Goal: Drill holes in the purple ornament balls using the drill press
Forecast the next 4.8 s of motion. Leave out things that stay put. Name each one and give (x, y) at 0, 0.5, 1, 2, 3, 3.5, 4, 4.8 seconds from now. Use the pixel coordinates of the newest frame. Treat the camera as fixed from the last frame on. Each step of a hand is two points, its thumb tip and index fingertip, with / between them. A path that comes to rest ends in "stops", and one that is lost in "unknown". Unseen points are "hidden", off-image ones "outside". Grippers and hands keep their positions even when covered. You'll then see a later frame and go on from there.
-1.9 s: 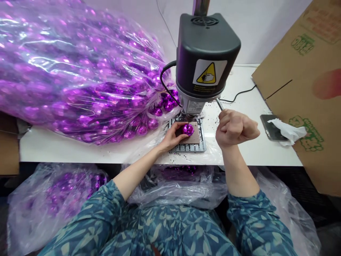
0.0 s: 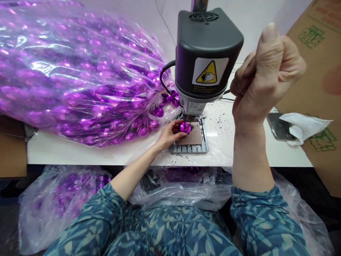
drill press feed lever: (227, 92) (227, 94) (223, 102) (227, 91) (227, 93) (227, 93) (227, 94) (224, 101)
purple ornament ball: (185, 128) (189, 131) (189, 131) (186, 169) hidden hidden hidden hidden
purple ornament ball: hidden hidden hidden hidden (183, 124) (176, 127) (187, 130) (189, 131)
left hand: (188, 134)/(184, 122) (193, 138)/(189, 125) (194, 138)/(188, 125) (182, 153)/(183, 145) (182, 124)/(181, 118) (179, 129)/(176, 121) (190, 136)/(185, 123) (192, 137)/(188, 124)
right hand: (302, 24)/(252, 74) (298, 41)/(247, 84) (258, 106)/(234, 125) (276, 27)/(245, 79) (279, 36)/(248, 82) (298, 36)/(249, 82) (280, 40)/(248, 83) (261, 92)/(243, 120)

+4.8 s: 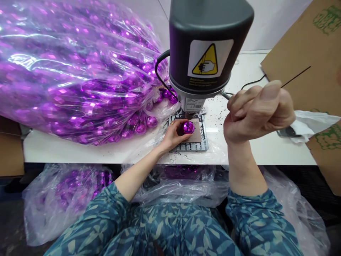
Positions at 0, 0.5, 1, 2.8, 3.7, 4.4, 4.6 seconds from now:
drill press feed lever: (226, 96) (224, 100) (228, 92) (227, 88) (226, 91) stops
purple ornament ball: hidden hidden hidden (171, 100) (184, 122) (189, 129) (189, 128)
left hand: (191, 135)/(187, 121) (191, 135)/(187, 121) (190, 138)/(184, 127) (176, 102)/(171, 95) (186, 127)/(180, 117) (192, 135)/(187, 122) (192, 135)/(187, 122)
right hand: (273, 86)/(246, 118) (242, 113)/(242, 130) (282, 43)/(250, 95) (299, 25)/(255, 92) (290, 38)/(249, 92) (296, 38)/(250, 92) (289, 53)/(247, 104)

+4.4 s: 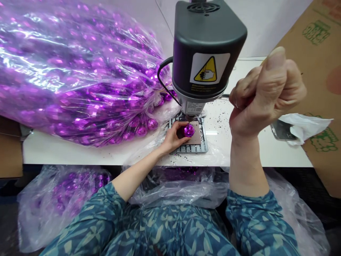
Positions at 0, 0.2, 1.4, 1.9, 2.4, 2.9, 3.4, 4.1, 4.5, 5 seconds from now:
drill press feed lever: (226, 96) (226, 96) (223, 103) (228, 88) (228, 88) (229, 90) (227, 92) (228, 94) (228, 94) (224, 100)
purple ornament ball: (189, 131) (189, 130) (189, 130) (174, 173) hidden hidden hidden hidden hidden hidden
purple ornament ball: hidden hidden hidden hidden hidden hidden (173, 121) (184, 128) (189, 130) (188, 130)
left hand: (192, 138)/(187, 125) (192, 137)/(187, 124) (193, 138)/(186, 125) (183, 171)/(181, 161) unknown
right hand: (282, 53)/(246, 97) (278, 65)/(244, 107) (239, 114)/(241, 134) (278, 21)/(253, 74) (285, 20)/(245, 77) (286, 23)/(249, 81) (301, 30)/(248, 84) (287, 29)/(249, 83) (283, 30)/(252, 83) (262, 94)/(246, 122)

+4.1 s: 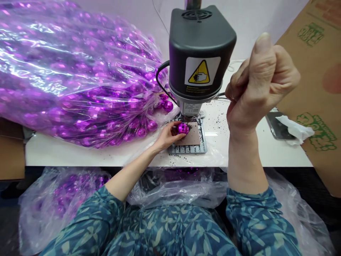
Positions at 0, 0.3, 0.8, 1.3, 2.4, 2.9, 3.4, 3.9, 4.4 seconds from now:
drill press feed lever: (222, 95) (222, 94) (219, 100) (218, 104) (222, 89) (223, 89) (222, 91) (223, 91) (219, 100)
purple ornament ball: (183, 129) (187, 131) (187, 130) (188, 130) (174, 180) hidden hidden hidden hidden
purple ornament ball: (168, 107) (168, 107) (168, 107) (168, 107) (168, 107) (168, 104) (179, 128) (188, 131) (187, 131)
left hand: (186, 135)/(182, 123) (190, 137)/(187, 124) (190, 137)/(186, 124) (190, 137)/(186, 125) (178, 154)/(177, 149) (173, 111)/(170, 101) (181, 131)/(174, 124) (190, 137)/(185, 125) (191, 138)/(186, 125)
right hand: (270, 34)/(241, 84) (266, 35)/(244, 84) (252, 94)/(241, 122) (232, 117)/(232, 132) unknown

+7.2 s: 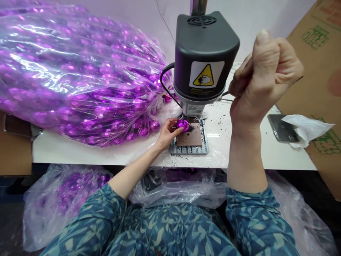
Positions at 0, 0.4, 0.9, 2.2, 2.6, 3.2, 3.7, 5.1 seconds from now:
drill press feed lever: (225, 93) (226, 94) (222, 100) (225, 95) (225, 94) (225, 94) (224, 97) (224, 99)
purple ornament ball: (183, 125) (189, 132) (190, 132) (182, 150) hidden hidden hidden hidden
purple ornament ball: hidden hidden hidden hidden hidden (171, 112) (179, 123) (189, 132)
left hand: (184, 128)/(178, 121) (191, 137)/(186, 126) (193, 139)/(188, 126) (187, 160)/(184, 148) unknown
right hand: (297, 30)/(252, 76) (298, 36)/(251, 79) (268, 67)/(240, 108) (262, 38)/(247, 81) (269, 40)/(241, 85) (269, 46)/(243, 92) (268, 51)/(242, 92) (267, 64)/(245, 102)

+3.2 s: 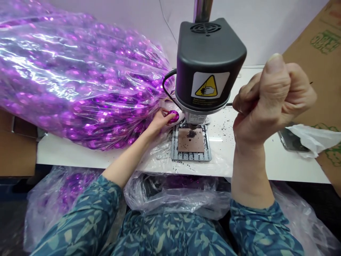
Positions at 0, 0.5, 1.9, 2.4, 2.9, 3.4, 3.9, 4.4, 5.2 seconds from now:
drill press feed lever: (230, 105) (228, 107) (228, 110) (225, 114) (225, 117) (229, 105) (229, 104) (230, 106) (230, 108)
purple ornament ball: (173, 117) (180, 129) (191, 138) (191, 138) (191, 138) (178, 183) hidden hidden hidden
purple ornament ball: hidden hidden hidden hidden hidden hidden hidden (170, 117) (184, 129)
left hand: (175, 114)/(171, 111) (180, 128)/(175, 124) (193, 145)/(190, 132) (193, 145)/(189, 132) (194, 145)/(190, 132) (184, 179)/(182, 167) unknown
right hand: (280, 57)/(249, 103) (278, 62)/(248, 102) (277, 76)/(252, 114) (253, 123)/(245, 140) (246, 126)/(239, 143) (307, 45)/(252, 91) (281, 47)/(247, 91) (280, 52)/(251, 96) (288, 55)/(253, 97)

